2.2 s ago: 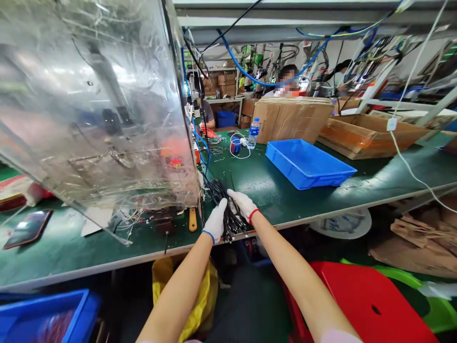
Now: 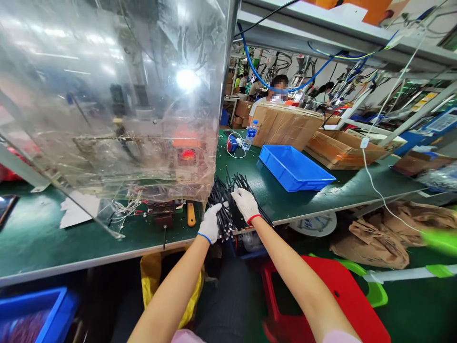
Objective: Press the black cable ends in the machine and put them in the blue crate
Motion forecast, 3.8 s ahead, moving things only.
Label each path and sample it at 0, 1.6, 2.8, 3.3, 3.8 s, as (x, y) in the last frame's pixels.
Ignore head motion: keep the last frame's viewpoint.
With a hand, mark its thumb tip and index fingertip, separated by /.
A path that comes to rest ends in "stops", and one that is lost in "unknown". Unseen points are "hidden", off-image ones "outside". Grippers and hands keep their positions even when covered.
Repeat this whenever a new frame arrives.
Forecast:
left hand: (222, 204)/(224, 203) (231, 207)/(227, 200) (232, 210)/(226, 203) unknown
right hand: (233, 192)/(232, 195) (223, 198)/(227, 194) (223, 201)/(224, 193) (229, 195)/(229, 190) (229, 198)/(228, 189)

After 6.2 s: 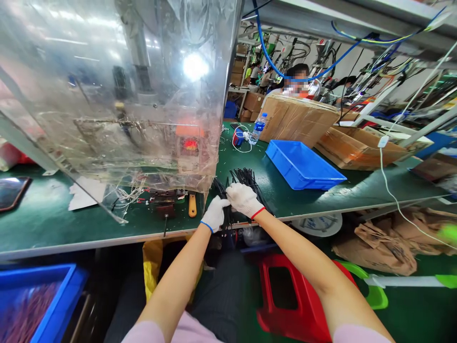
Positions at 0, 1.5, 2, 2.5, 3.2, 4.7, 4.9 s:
bundle of black cables: (226, 203) (224, 200) (228, 202) (228, 199) (239, 194) (245, 198) (245, 198)
white paper card: (87, 192) (87, 192) (87, 192) (87, 192) (87, 192) (76, 191) (81, 186)
left hand: (232, 198)/(230, 195) (233, 194)/(231, 194) (235, 196)/(231, 191) (230, 194)/(230, 194) (238, 202)/(235, 199) (89, 212)/(87, 195) (97, 200)/(92, 194)
right hand: (229, 196)/(230, 195) (233, 201)/(237, 205) (233, 192)/(230, 193) (247, 185)/(242, 183) (227, 193)/(237, 179) unknown

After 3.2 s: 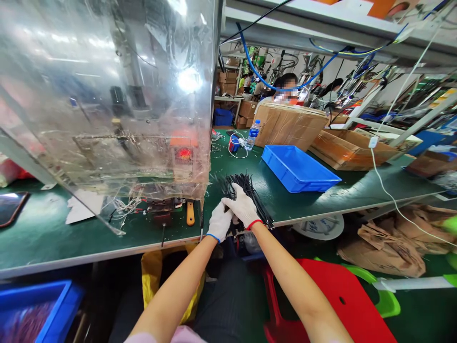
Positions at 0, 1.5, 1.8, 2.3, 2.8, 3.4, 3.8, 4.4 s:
white paper card: (84, 207) (72, 204) (78, 199) (41, 217) (33, 229) (38, 226) (44, 227) (44, 222)
pale grey pen: hidden (113, 201) (113, 201) (107, 197) (99, 193) (60, 234) (83, 211) (84, 207)
left hand: (235, 208)/(232, 205) (86, 225)/(84, 207) (94, 212)/(90, 206) (35, 237)/(45, 236) (60, 257)/(50, 243) (50, 255)/(47, 242) (71, 261)/(66, 243) (73, 255)/(63, 240)

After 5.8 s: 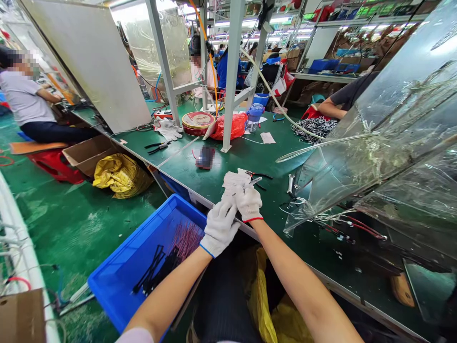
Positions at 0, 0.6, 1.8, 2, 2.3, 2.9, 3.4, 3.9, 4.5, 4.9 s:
pale grey pen: (252, 183) (255, 183) (275, 198) stops
pair of black cables: hidden hidden hidden hidden hidden hidden (362, 340) outside (378, 333) (382, 328)
left hand: (236, 221)/(237, 205) (237, 221)/(238, 204) (241, 228)/(242, 211) (238, 255)/(234, 232) unknown
right hand: (239, 185)/(240, 190) (240, 184)/(240, 190) outside outside outside unknown

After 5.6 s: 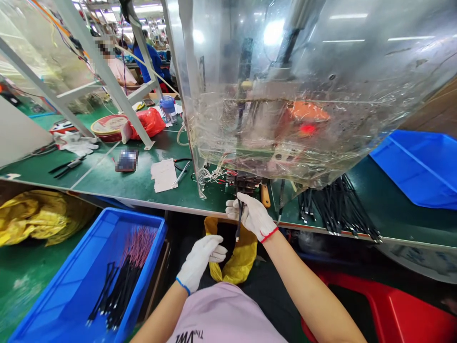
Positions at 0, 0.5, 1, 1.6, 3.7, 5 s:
pair of black cables: (240, 217) (238, 217) (239, 220) (240, 217) hidden (220, 238)
pair of black cables: hidden hidden hidden hidden (247, 253) (241, 219)
left hand: (218, 238)/(221, 240) (222, 231)/(227, 229) (238, 229)/(238, 225) (245, 234)/(242, 231) unknown
right hand: (236, 194)/(236, 203) (235, 197)/(233, 205) (329, 209)/(323, 214) (320, 172)/(318, 177) (245, 235)/(241, 226) (240, 194)/(238, 205)

